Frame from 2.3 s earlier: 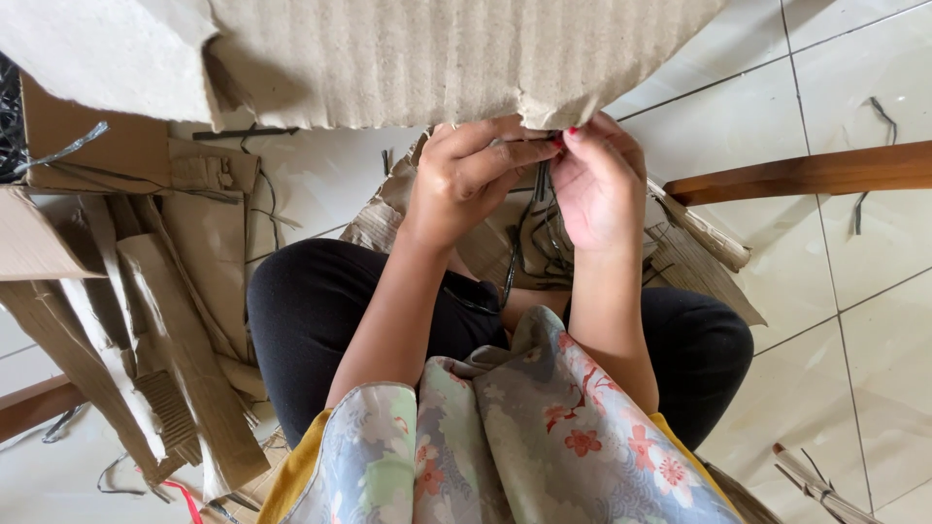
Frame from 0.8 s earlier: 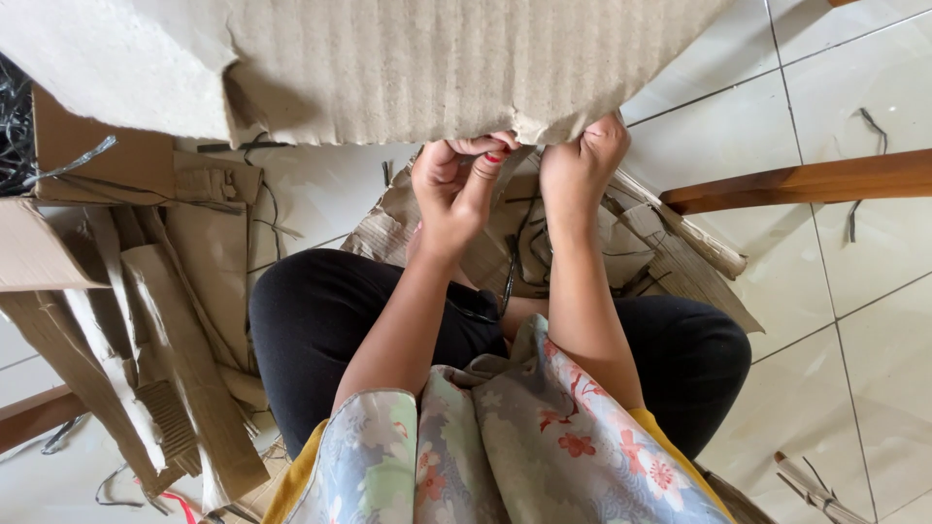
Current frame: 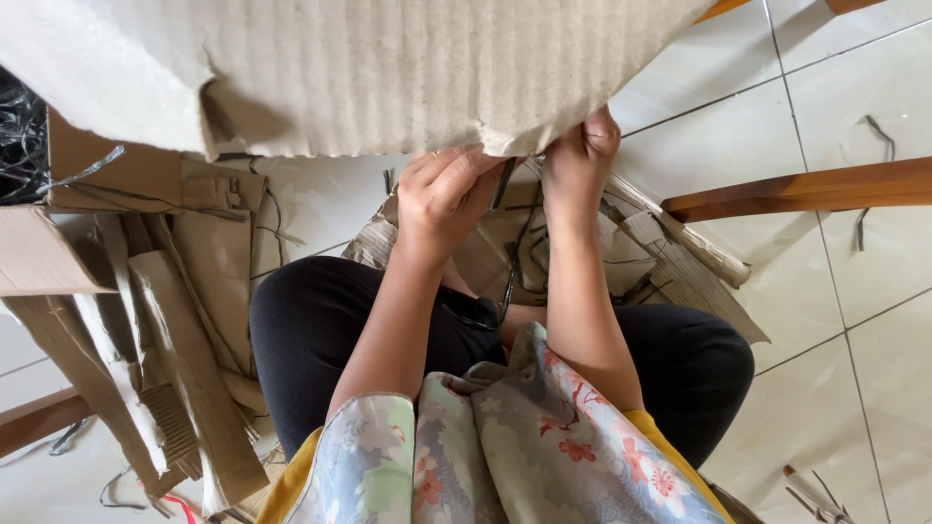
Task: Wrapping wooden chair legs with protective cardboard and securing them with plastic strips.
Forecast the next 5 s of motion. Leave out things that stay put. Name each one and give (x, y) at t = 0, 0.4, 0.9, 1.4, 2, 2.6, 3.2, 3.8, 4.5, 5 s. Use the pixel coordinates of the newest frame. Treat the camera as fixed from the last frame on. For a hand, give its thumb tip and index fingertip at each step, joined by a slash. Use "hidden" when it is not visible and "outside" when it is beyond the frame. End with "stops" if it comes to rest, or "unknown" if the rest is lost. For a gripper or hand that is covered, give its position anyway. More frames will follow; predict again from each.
black plastic tying strip: (505, 178) (537, 164) (548, 164) (543, 149) (532, 145) (526, 142) (524, 148) (526, 154) stops
left hand: (494, 159)/(494, 151) (518, 142)/(490, 139) (510, 149)/(533, 149) (508, 159)/(522, 134) (505, 163)/(518, 131) (507, 158)/(508, 145) (519, 156)/(513, 145) (510, 163)/(531, 159) (501, 179)/(522, 176) (507, 176)/(528, 184)
right hand: (563, 103)/(546, 113) (569, 106)/(545, 118) (533, 169)/(544, 167) (531, 153)/(558, 106) (548, 141)/(560, 137) (535, 130)/(533, 136) (532, 134)/(533, 144) (530, 134)/(539, 136) (531, 146)/(537, 143) (548, 133)/(548, 129)

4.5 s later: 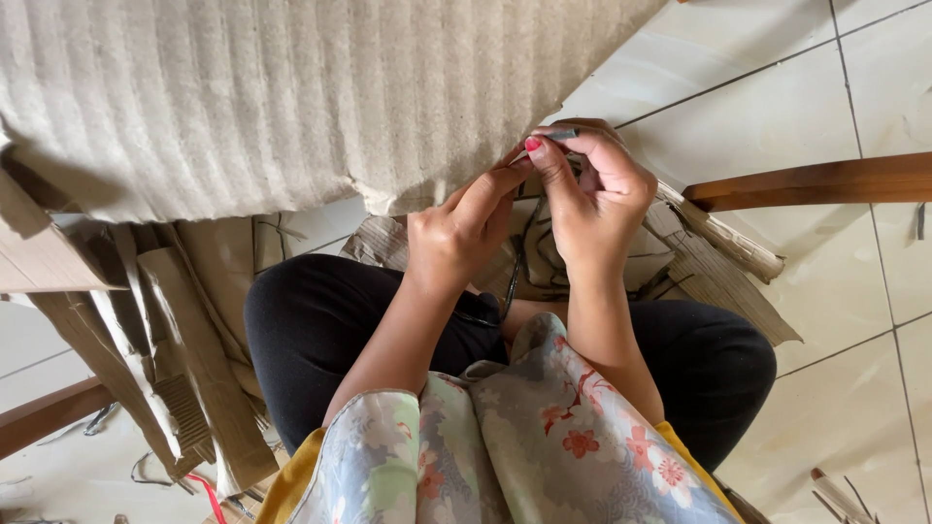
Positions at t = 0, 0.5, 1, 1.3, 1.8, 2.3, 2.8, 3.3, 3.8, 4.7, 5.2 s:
black plastic tying strip: (533, 148) (530, 153) (527, 159) (522, 168) (517, 166) (516, 174) (523, 186) (526, 201) (529, 200) (529, 275) (530, 249)
left hand: (502, 176)/(524, 173) (508, 173)/(529, 182) (508, 167)/(532, 172) (512, 165)/(529, 177) (496, 201)/(445, 160) (501, 174)/(450, 151) (521, 179)/(483, 157) (506, 188)/(449, 141) (493, 161)/(423, 150) (544, 280)/(539, 265) (519, 274)/(515, 276)
right hand: (530, 142)/(537, 139) (550, 126)/(552, 121) (539, 143)/(537, 133) (528, 155)/(533, 138) (519, 153)/(525, 143) (529, 146)/(528, 140) (533, 140)/(524, 146) (530, 143)/(529, 147) (539, 144)/(569, 136) (607, 257)/(606, 248) (567, 247)/(553, 228)

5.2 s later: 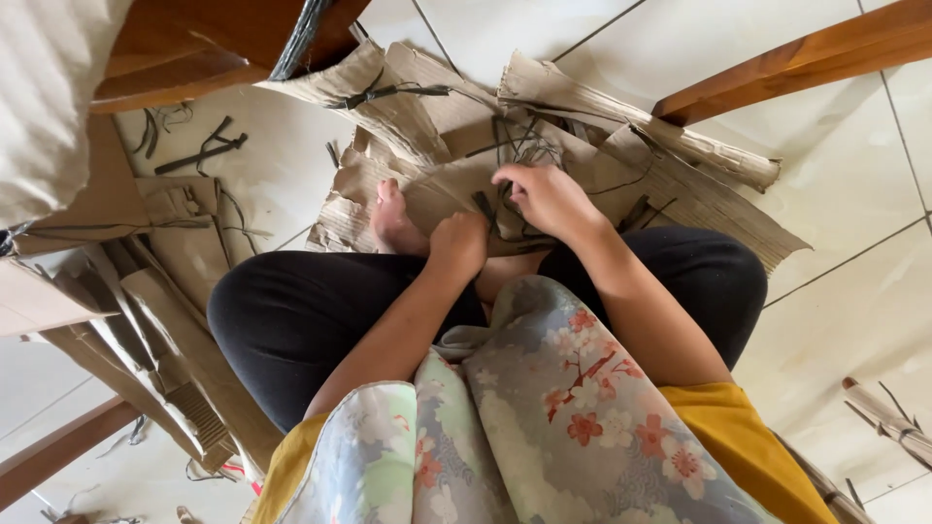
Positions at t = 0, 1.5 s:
black plastic tying strip: (484, 208) (426, 111)
left hand: (477, 237)/(473, 238) (437, 124)/(396, 117)
right hand: (516, 199)/(498, 182) (425, 112)/(413, 98)

